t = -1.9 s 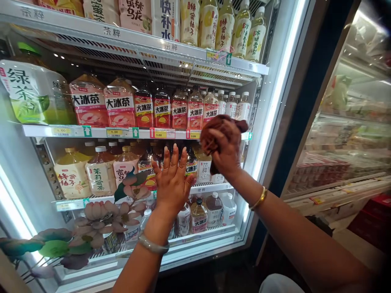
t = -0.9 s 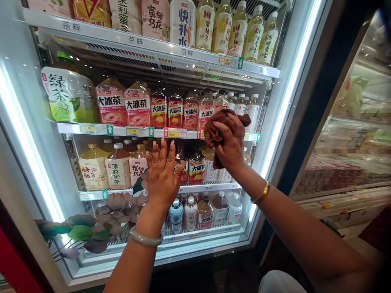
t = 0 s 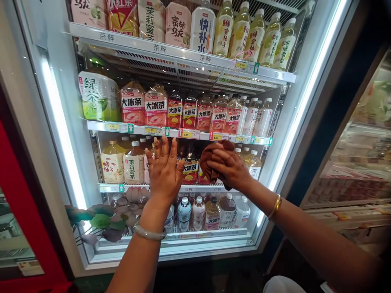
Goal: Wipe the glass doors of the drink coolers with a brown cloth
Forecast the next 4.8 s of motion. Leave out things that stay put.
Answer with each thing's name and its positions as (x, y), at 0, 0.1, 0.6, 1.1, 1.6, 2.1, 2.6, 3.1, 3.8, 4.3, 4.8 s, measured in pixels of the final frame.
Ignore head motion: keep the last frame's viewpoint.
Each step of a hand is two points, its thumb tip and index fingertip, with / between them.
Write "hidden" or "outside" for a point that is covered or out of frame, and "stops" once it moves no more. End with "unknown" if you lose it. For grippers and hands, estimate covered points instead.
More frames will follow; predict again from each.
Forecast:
brown cloth: (214, 160) (215, 142) (209, 164) (192, 157) (174, 154) (166, 143) (145, 138) (130, 126) (123, 109) (177, 91) (213, 84)
right hand: (211, 167)/(206, 162) (210, 153)/(206, 145) (205, 170)/(199, 166) (188, 165)/(180, 163) (170, 164)/(161, 164) (163, 153)/(154, 153) (140, 151)/(130, 149) (123, 139)/(114, 136) (122, 129)/(114, 125) (176, 108)/(168, 103) (209, 98)/(203, 87)

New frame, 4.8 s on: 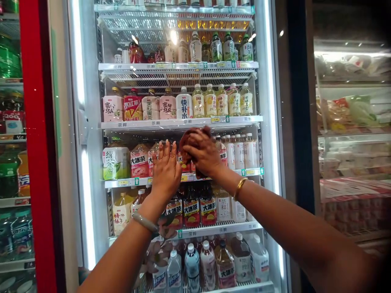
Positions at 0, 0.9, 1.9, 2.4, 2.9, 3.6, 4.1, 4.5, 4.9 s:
brown cloth: (194, 145) (233, 141) (269, 155) (268, 188) (266, 205) (234, 205) (240, 215) (254, 218) (234, 240)
left hand: (177, 163)/(174, 144) (211, 158)/(211, 139) (227, 169)/(230, 148) (224, 207)/(227, 185) (220, 226)/(222, 206) (213, 230)/(213, 209) (207, 237)/(206, 216) (206, 246)/(207, 224) (209, 255)/(210, 232)
right hand: (193, 154)/(187, 150) (229, 149)/(224, 142) (263, 161)/(259, 152) (263, 193)/(258, 185) (260, 210)/(254, 201) (233, 217)/(227, 207) (233, 224)/(232, 213) (245, 227)/(242, 215) (232, 250)/(225, 244)

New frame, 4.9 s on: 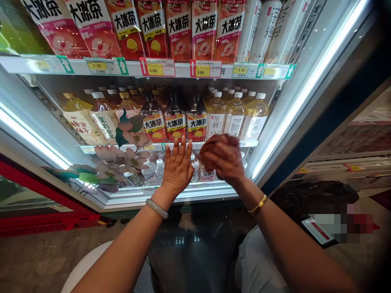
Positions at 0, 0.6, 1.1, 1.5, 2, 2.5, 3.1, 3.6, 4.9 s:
brown cloth: (218, 151) (220, 134) (226, 129) (215, 144) (211, 142) (216, 137) (234, 123) hidden (174, 145)
left hand: (188, 163)/(190, 143) (194, 165)/(195, 144) (197, 162)/(187, 137) (189, 161)/(184, 138) (184, 159)/(180, 135) (183, 154)/(179, 131) (181, 147)/(173, 123) (183, 146)/(178, 121) (158, 151)/(147, 125)
right hand: (214, 159)/(207, 154) (211, 148)/(205, 137) (220, 141)/(215, 131) (208, 153)/(201, 149) (204, 151)/(199, 150) (205, 149)/(201, 146) (218, 136)/(213, 128) unknown

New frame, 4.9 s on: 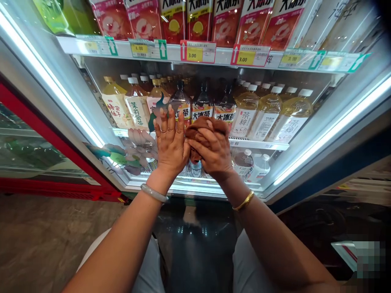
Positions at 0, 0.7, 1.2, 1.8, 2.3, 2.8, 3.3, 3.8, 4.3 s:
brown cloth: (205, 135) (242, 116) (236, 109) (260, 104) (279, 101) (290, 102) (301, 103) (318, 110) (328, 114)
left hand: (186, 139)/(183, 111) (178, 135)/(172, 104) (179, 135)/(173, 105) (187, 137)/(183, 106) (198, 132)/(196, 99) (210, 133)/(213, 101) (220, 131)/(223, 95) (226, 133)/(236, 97) (234, 132)/(241, 97)
right hand: (203, 145)/(192, 139) (226, 129)/(220, 114) (224, 126)/(228, 101) (239, 118)/(244, 98) (254, 114)/(260, 97) (264, 116)/(270, 96) (277, 113)/(287, 97) (288, 119)/(302, 103) (306, 119)/(322, 103)

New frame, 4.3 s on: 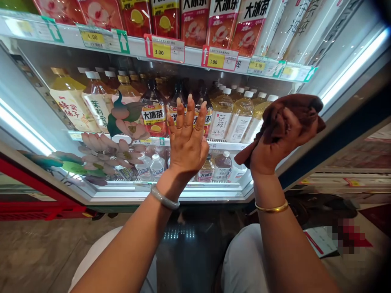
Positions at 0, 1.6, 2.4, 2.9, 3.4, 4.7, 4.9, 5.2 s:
brown cloth: (286, 120) (291, 126) (241, 136) (238, 135) (226, 131) (194, 133) (217, 125) (203, 138)
right hand: (269, 125)/(281, 110) (268, 134)/(275, 120) (233, 146)/(231, 136) (231, 146)/(228, 136) (217, 141)/(215, 130) (189, 145)/(180, 137) (204, 139)/(199, 128) (196, 150)/(189, 143)

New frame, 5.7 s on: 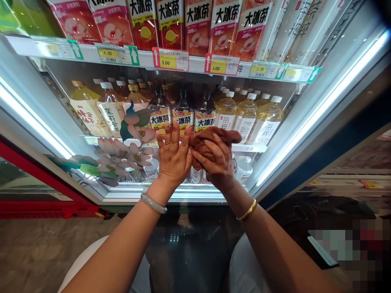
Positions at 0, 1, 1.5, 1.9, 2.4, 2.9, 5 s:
brown cloth: (211, 144) (218, 136) (222, 131) (223, 129) (226, 134) (245, 126) (267, 119)
left hand: (189, 150)/(188, 127) (190, 145)/(188, 121) (190, 142)/(188, 117) (190, 143)/(190, 117) (192, 143)/(193, 118) unknown
right hand: (205, 155)/(198, 149) (216, 147)/(208, 138) (218, 144)/(211, 134) (216, 142)/(209, 133) (210, 147)/(208, 134) (223, 135)/(224, 122) (260, 135)/(249, 123)

